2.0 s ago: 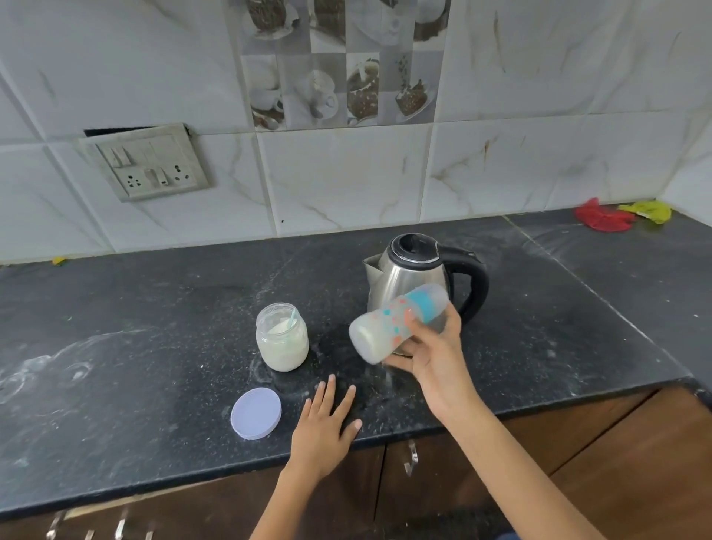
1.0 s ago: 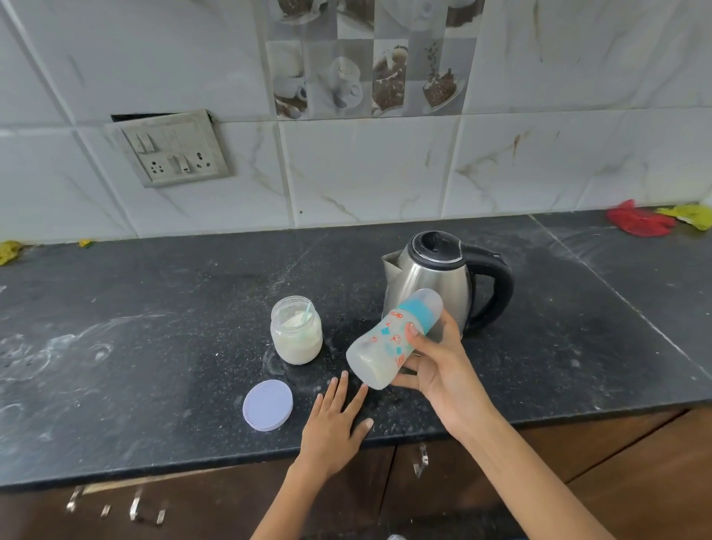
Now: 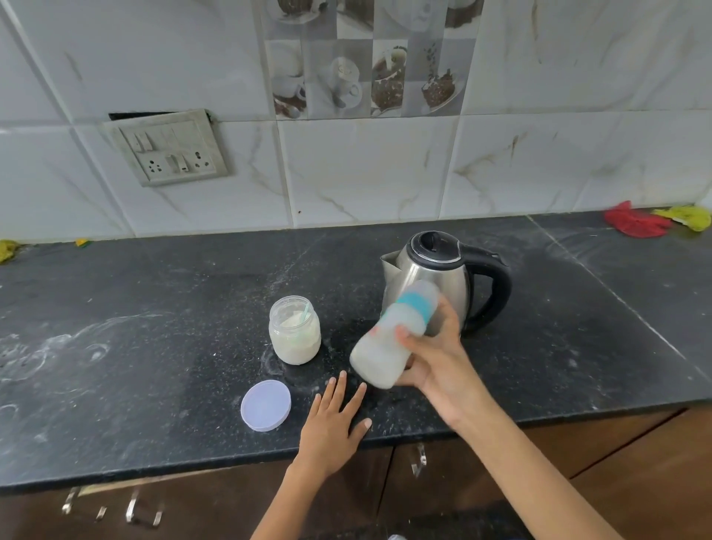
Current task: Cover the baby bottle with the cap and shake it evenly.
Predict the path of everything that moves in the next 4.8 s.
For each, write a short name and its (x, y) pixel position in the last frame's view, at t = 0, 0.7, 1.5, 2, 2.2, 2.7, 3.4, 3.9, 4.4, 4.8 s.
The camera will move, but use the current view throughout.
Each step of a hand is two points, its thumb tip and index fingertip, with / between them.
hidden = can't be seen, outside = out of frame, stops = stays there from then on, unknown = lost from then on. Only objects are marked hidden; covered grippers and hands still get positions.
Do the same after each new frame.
baby bottle with blue collar: (395, 335) (377, 362) (394, 345) (396, 339) (381, 356) (371, 361) (399, 323) (377, 353) (429, 309) (442, 306)
right hand: (385, 342)/(419, 291) (373, 364)/(409, 303) (390, 345)/(424, 309) (387, 354)/(420, 306) (387, 350)/(419, 301) (373, 358)/(405, 305) (386, 336)/(418, 298) (374, 355)/(400, 304) (437, 289)/(388, 284) (430, 277)/(375, 286)

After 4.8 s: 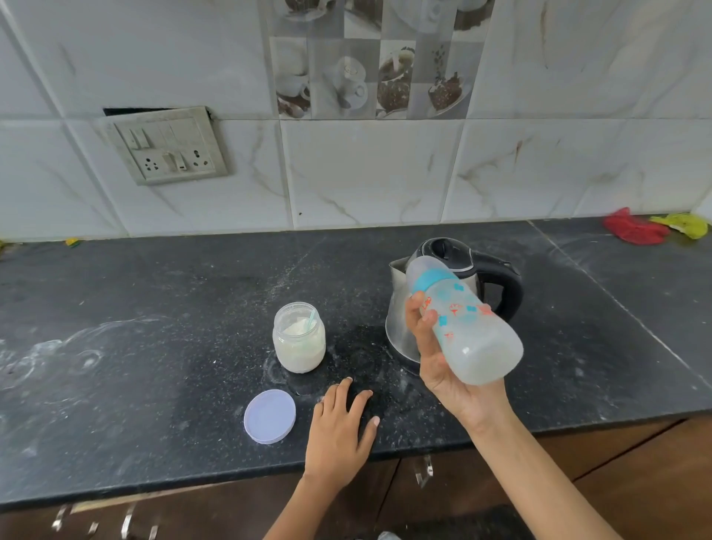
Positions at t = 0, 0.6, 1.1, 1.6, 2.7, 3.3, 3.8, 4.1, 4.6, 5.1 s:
baby bottle with blue collar: (463, 321) (411, 336) (415, 342) (431, 315) (429, 316) (431, 320) (388, 350) (385, 353) (444, 317) (399, 361)
right hand: (452, 291)/(390, 298) (409, 337)/(404, 321) (418, 338)/(412, 319) (412, 335)/(444, 284) (423, 323)/(449, 283) (430, 327)/(456, 284) (401, 343)/(426, 296) (398, 346)/(422, 298) (444, 320)/(466, 286) (416, 352)/(433, 307)

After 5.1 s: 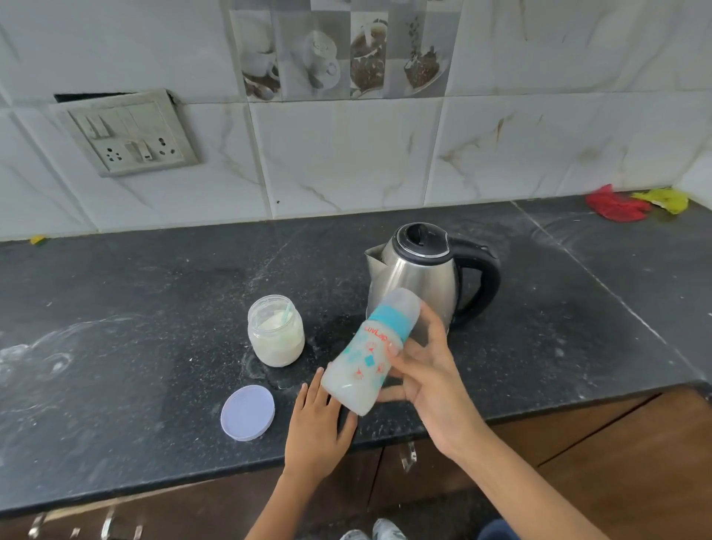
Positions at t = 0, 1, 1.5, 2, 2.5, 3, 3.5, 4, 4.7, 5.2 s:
baby bottle with blue collar: (372, 352) (393, 356) (398, 324) (366, 363) (404, 308) (360, 352) (407, 306) (360, 353) (364, 348) (355, 350)
right hand: (387, 343)/(407, 294) (394, 358)/(397, 323) (392, 324)/(421, 284) (367, 356)/(392, 301) (394, 314)/(420, 277) (357, 349)/(382, 293) (389, 317)/(411, 283) (359, 352)/(383, 298) (378, 326)/(403, 290) (358, 340)/(386, 297)

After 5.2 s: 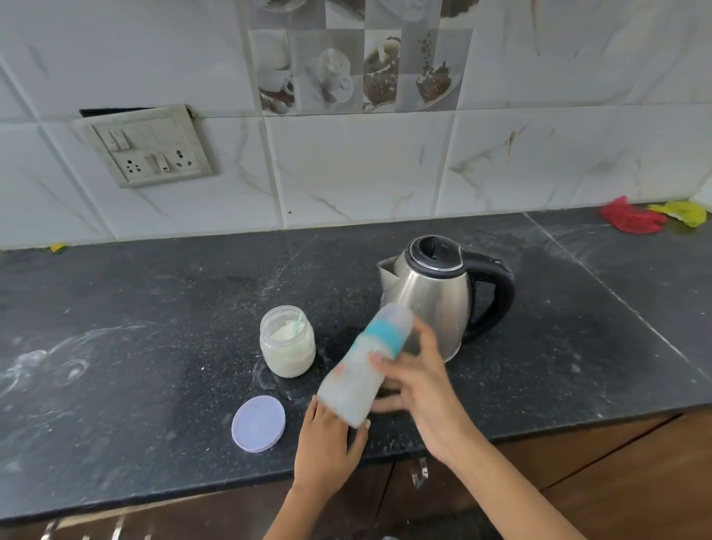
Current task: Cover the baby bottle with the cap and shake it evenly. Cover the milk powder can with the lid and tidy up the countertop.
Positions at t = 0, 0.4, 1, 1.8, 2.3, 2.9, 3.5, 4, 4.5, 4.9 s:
baby bottle with blue collar: (366, 365) (364, 377) (399, 384) stops
round lavender jar lid: (258, 423) (258, 423) (258, 423) (264, 420) (296, 379) (291, 316) (277, 329) stops
left hand: (363, 423)/(353, 391) (363, 427)/(352, 390) (364, 418)/(355, 386) (292, 437)/(261, 383) (313, 398)/(281, 352) (304, 348)/(271, 323) (298, 356)/(270, 330) (301, 355)/(269, 329) (298, 355)/(268, 330) (282, 351)/(270, 331)
right hand: (370, 357)/(398, 312) (363, 379)/(392, 322) (386, 406)/(413, 355) (312, 414)/(314, 399) (299, 363)/(298, 361) (277, 335)/(285, 302) (261, 347)/(274, 312) (272, 346)/(286, 322) (280, 343)/(295, 316) (265, 345)/(272, 313)

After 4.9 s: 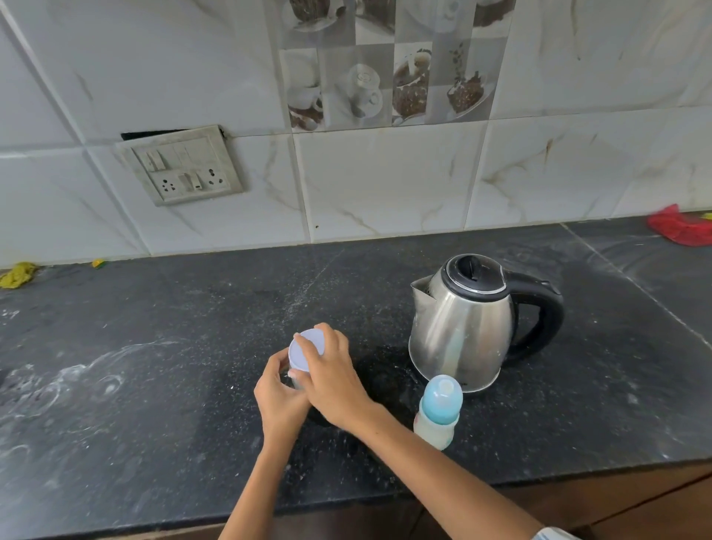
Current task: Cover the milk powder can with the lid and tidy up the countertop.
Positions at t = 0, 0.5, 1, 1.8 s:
baby bottle with blue collar: (438, 412) (438, 412) (436, 417) (378, 357)
left hand: (312, 373)/(300, 353) (330, 378)/(296, 356) (335, 370)/(298, 340) (331, 360)/(298, 340)
right hand: (295, 368)/(301, 334) (318, 361)/(327, 324) (431, 425)/(418, 381) (374, 357)/(372, 301)

